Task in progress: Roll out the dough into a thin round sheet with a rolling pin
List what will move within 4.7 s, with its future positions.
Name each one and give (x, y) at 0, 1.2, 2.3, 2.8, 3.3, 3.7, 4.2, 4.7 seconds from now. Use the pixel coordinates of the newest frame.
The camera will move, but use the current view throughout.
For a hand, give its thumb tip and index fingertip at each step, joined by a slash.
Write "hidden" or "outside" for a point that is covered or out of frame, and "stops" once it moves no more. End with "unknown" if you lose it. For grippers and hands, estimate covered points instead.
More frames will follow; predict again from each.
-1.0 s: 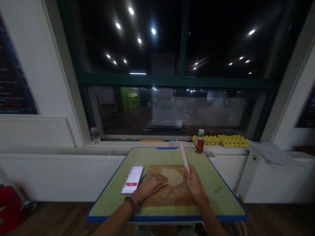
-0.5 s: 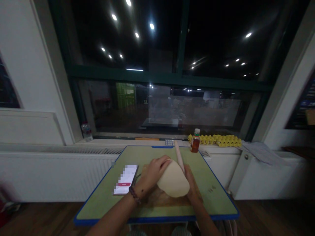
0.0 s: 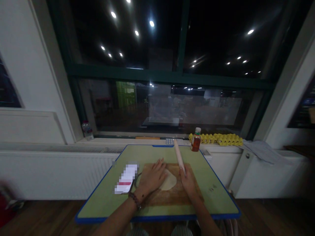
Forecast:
wooden rolling pin: (180, 161) (176, 165) (165, 181) (166, 181) (167, 187) (167, 181) (166, 186) (167, 185)
left hand: (166, 174)/(167, 164) (171, 214)/(169, 189) (158, 170)/(159, 163) (159, 171)/(159, 164) (156, 178)/(158, 169) (158, 171)/(159, 164) (157, 175)/(158, 166) (156, 174)/(159, 165)
right hand: (182, 168)/(180, 168) (177, 171)/(176, 168) (171, 174)/(169, 173) unknown

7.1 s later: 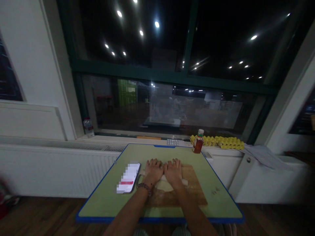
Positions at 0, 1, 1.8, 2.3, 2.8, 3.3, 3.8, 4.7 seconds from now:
wooden rolling pin: (165, 178) (166, 180) (165, 182) (165, 174) (163, 173) (164, 172) (164, 175) (165, 169)
left hand: (163, 165)/(161, 163) (160, 168)/(161, 162) (160, 169)/(162, 163) (161, 163)/(160, 160) (163, 161)/(160, 160) (162, 164)/(161, 162) (163, 167)/(163, 165) (163, 157)/(160, 155)

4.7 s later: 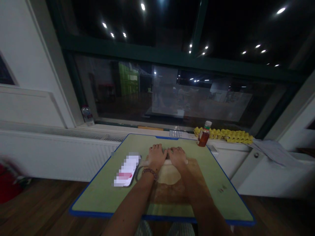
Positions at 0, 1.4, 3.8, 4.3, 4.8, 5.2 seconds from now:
wooden rolling pin: (166, 162) (165, 159) (166, 168) (166, 165) stops
left hand: (165, 150)/(162, 147) (163, 143)/(161, 142) (169, 161)/(167, 156) (168, 158)/(166, 151) (164, 153)/(158, 146) (164, 158)/(164, 151)
right hand: (170, 152)/(170, 152) (170, 145)/(169, 144) (174, 163)/(170, 157) (170, 154)/(169, 152) (169, 155)/(169, 153) (170, 158)/(169, 156)

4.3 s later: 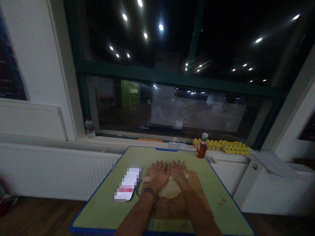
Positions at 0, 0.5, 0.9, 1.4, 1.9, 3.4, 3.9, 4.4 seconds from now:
wooden rolling pin: (167, 178) (165, 176) (165, 179) (167, 184) (167, 190) (166, 178) (166, 175) (165, 173)
left hand: (169, 170)/(166, 163) (164, 165)/(159, 158) (165, 170)/(165, 162) (167, 178)/(169, 171) (167, 188)/(169, 181) (166, 167)/(165, 161) (165, 160)/(162, 155) (164, 157)/(162, 156)
right hand: (171, 166)/(170, 164) (169, 167)/(170, 165) (170, 170)/(169, 167) (173, 180)/(171, 173) (175, 191)/(170, 180) (169, 168)/(169, 167) (168, 164)/(169, 161) (168, 160)/(170, 158)

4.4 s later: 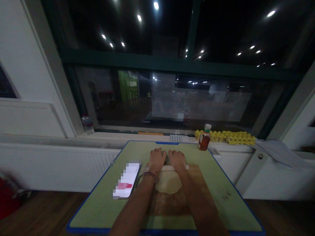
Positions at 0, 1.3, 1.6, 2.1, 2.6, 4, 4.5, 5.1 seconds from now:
left hand: (164, 152)/(162, 151) (157, 159)/(156, 154) (158, 156)/(157, 153) (159, 155)/(158, 154) unknown
right hand: (169, 154)/(171, 152) (172, 160)/(171, 160) (172, 160)/(171, 159) (171, 158)/(170, 157) (171, 156)/(170, 156) (171, 160)/(171, 159) (174, 172)/(171, 164) (177, 168)/(177, 160)

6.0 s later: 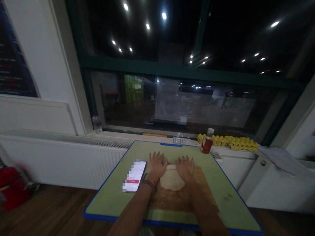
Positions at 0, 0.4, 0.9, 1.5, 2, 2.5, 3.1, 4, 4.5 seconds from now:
wooden rolling pin: (171, 167) (170, 166) (169, 164) (168, 164) (169, 165) (170, 168) (184, 160) (189, 157) (189, 156)
left hand: (167, 161)/(163, 155) (166, 158)/(163, 154) (166, 155)/(162, 153) (165, 154)/(161, 154) (165, 158)/(163, 158) (166, 163)/(164, 165) (163, 158)/(160, 148) (163, 172)/(164, 160) unknown
right hand: (178, 161)/(178, 161) (178, 160)/(177, 160) (176, 159)/(176, 159) (176, 156)/(176, 157) (176, 161)/(176, 161) (173, 171)/(174, 165) (185, 161)/(187, 160) (190, 159)/(191, 158) (191, 159)/(191, 158)

